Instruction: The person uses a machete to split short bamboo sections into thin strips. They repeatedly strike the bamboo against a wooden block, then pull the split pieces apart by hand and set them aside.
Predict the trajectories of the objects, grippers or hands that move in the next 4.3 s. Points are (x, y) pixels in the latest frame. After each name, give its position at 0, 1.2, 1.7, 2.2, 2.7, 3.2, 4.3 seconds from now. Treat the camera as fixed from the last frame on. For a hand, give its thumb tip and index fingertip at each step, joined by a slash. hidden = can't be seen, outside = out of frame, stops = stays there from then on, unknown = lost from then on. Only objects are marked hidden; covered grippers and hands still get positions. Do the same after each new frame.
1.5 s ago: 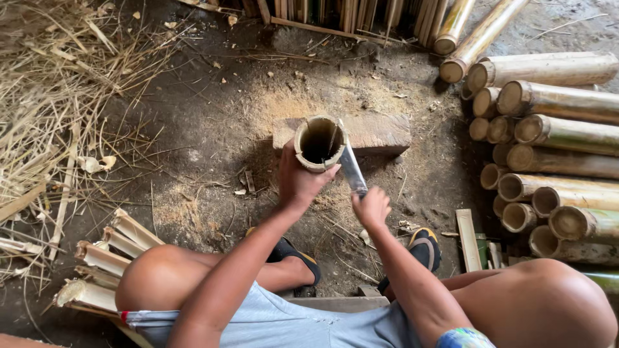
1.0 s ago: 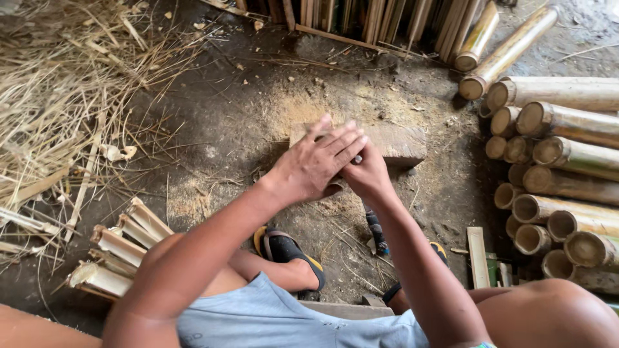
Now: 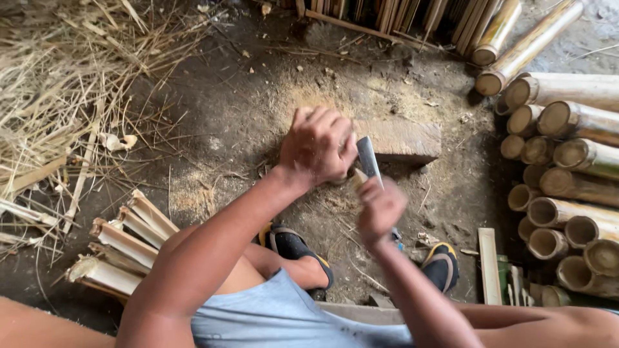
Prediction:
short tan bamboo section: (352, 174) (369, 145) (321, 180) (342, 194) (379, 152) (320, 176) (357, 177)
left hand: (353, 126)/(346, 124) (374, 125)/(377, 126) (314, 81)/(304, 109) (358, 125)/(339, 146) (375, 156)/(356, 174) (315, 79)/(316, 104) (337, 100)/(339, 133)
right hand: (368, 195)/(358, 191) (363, 150)/(361, 143) (370, 171)/(362, 176) (372, 192)/(366, 200) (413, 133)/(399, 143) (363, 184)/(356, 193) (421, 155)/(409, 164)

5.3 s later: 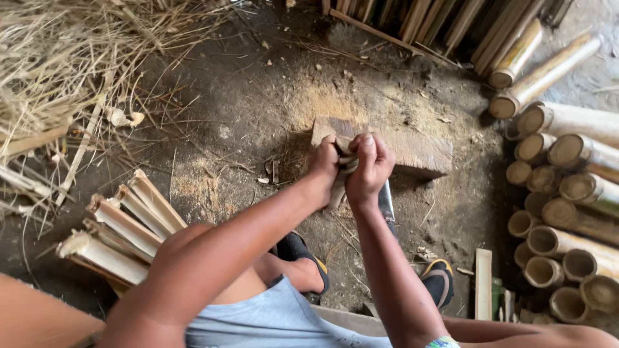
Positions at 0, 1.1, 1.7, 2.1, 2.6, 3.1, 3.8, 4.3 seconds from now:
short tan bamboo section: (342, 172) (79, 263) (99, 270) (96, 275) (82, 266) stops
pale mottled bamboo strip: hidden (157, 187) (156, 185) (145, 196) (126, 255) hidden hidden hidden
glossy yellow-brown bamboo section: (588, 158) (588, 158) (588, 158) (588, 158) (588, 158) (588, 158) outside outside
left hand: (330, 132)/(344, 152) (203, 268)/(181, 267) (204, 272)/(171, 295) (197, 293)/(173, 297) (216, 225)/(203, 214) (386, 171)/(386, 162) (553, 173)/(573, 140) (462, 186)/(457, 163)
right hand: (369, 135)/(354, 145) (208, 267)/(206, 248) (207, 233)/(212, 220) (224, 248)/(223, 242) (268, 245)/(257, 234) (436, 191)/(426, 179) (537, 186)/(539, 180) (532, 170)/(514, 161)

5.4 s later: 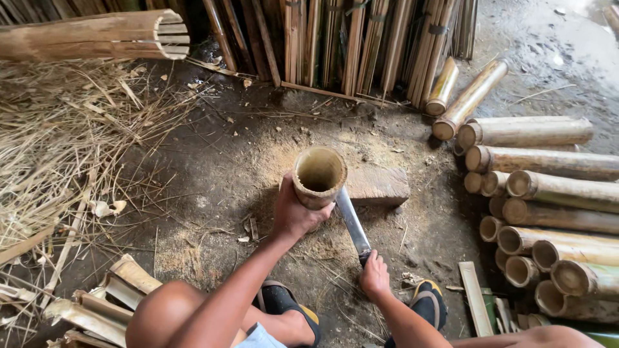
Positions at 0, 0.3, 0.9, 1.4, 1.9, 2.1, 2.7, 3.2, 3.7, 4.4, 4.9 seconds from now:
machete with dark handle: (357, 235) (353, 202) (347, 168) (322, 193) (318, 191) (338, 185) (340, 197) (341, 179) (327, 190) (327, 193) (341, 179)
glossy yellow-brown bamboo section: (318, 181) (312, 184) (316, 204) (306, 204) (306, 211) (324, 205) (334, 201) (314, 201) (316, 215) (318, 218) (335, 210)
left hand: (337, 210)/(311, 172) (336, 206)/(308, 174) (330, 219)/(312, 176) (326, 218)/(302, 176) (333, 218)/(311, 179) (344, 219)/(320, 173) (355, 208)/(310, 177) (339, 217)/(310, 171) (340, 230)/(309, 186) (339, 234)/(316, 187) (350, 225)/(311, 191)
right hand: (363, 273)/(375, 254) (350, 234)/(357, 228) (358, 224)/(364, 209) (335, 248)/(348, 229) (329, 243)/(342, 224) (339, 246)/(348, 240) (336, 256)/(356, 236) (357, 250)/(364, 229) (346, 257)/(356, 245) (343, 256)/(351, 245) (345, 244)/(362, 232)

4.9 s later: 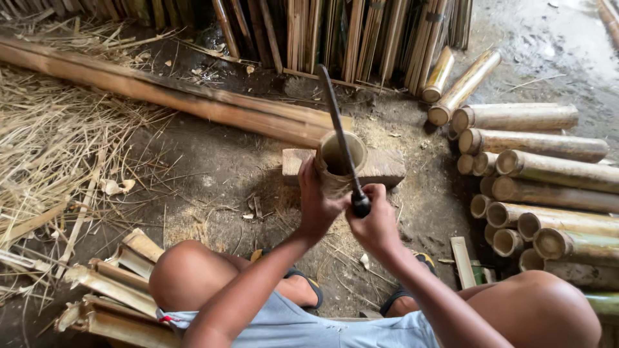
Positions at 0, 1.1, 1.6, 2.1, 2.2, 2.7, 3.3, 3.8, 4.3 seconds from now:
machete with dark handle: (342, 145) (383, 124) (334, 155) (338, 150) (338, 154) (341, 151) (315, 157) (324, 160) (324, 151)
glossy yellow-brown bamboo section: (339, 162) (318, 167) (327, 167) (337, 161) (327, 161) (342, 162) (316, 160) (317, 172) (320, 167)
left hand: (350, 190)/(314, 156) (330, 195)/(313, 159) (334, 198)/(316, 156) (341, 192)/(319, 146) (340, 191)/(315, 147) (347, 193)/(324, 151) (337, 176)/(314, 150) (327, 201)/(319, 163) (330, 195)/(320, 155)
right hand: (345, 206)/(361, 195) (368, 221)/(384, 204) (348, 219)/(358, 207) (353, 200)/(364, 197) (346, 211)/(353, 204) (354, 200)/(363, 196) (339, 233)/(349, 209) (347, 218)/(358, 201) (344, 209)/(358, 198)

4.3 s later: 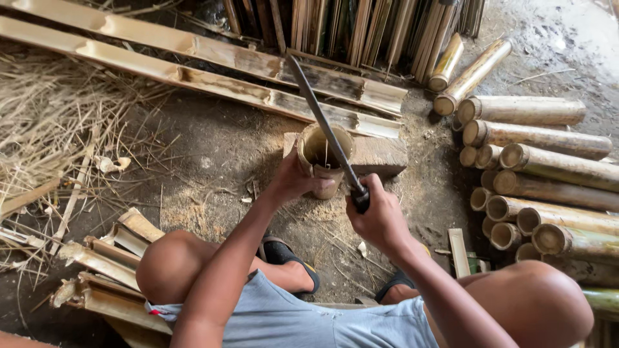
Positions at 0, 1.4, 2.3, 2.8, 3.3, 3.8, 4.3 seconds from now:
machete with dark handle: (330, 138) (373, 133) (387, 140) (387, 135) (363, 140) (344, 137) (405, 112)
glossy yellow-brown bamboo section: (325, 155) (352, 149) (373, 151) (377, 144) (319, 153) (322, 157) (327, 155)
left hand: (334, 184)/(324, 143) (368, 174)/(347, 132) (381, 180)/(353, 140) (388, 172)/(351, 128) (325, 181)/(318, 136) (340, 190)/(317, 144) (341, 188)/(318, 141)
right hand: (348, 199)/(362, 188) (373, 199)/(374, 190) (384, 197)/(387, 186) (379, 195)/(385, 185) (364, 208)/(377, 200) (354, 214)/(368, 205) (379, 216)/(392, 205)

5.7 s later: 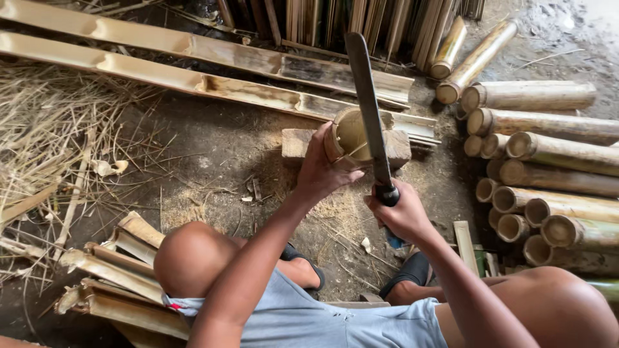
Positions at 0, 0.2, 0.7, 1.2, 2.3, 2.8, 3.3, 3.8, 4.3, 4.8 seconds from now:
machete with dark handle: (373, 130) (363, 136) (363, 131) (384, 127) (360, 175) stops
glossy yellow-brown bamboo section: (351, 141) (352, 141) (354, 138) (357, 128) (322, 159) (311, 176) (305, 177) (335, 138) (298, 169) (319, 162)
left hand: (365, 168)/(352, 132) (365, 177)/(336, 124) (361, 171)/(333, 126) (372, 156)/(342, 115) (316, 149)/(341, 99) (320, 144)/(307, 153) (342, 115)/(323, 128) (348, 123)/(334, 140) (264, 80)/(273, 98) (313, 109)/(313, 126)
right hand: (372, 200)/(380, 197) (368, 200)/(379, 200) (363, 185)/(372, 186) (363, 188)/(372, 192) (335, 138)/(334, 128) (408, 152)/(400, 149) (317, 218)/(316, 215) (352, 141)/(340, 134) (413, 169)/(397, 172) (363, 190)/(354, 190)

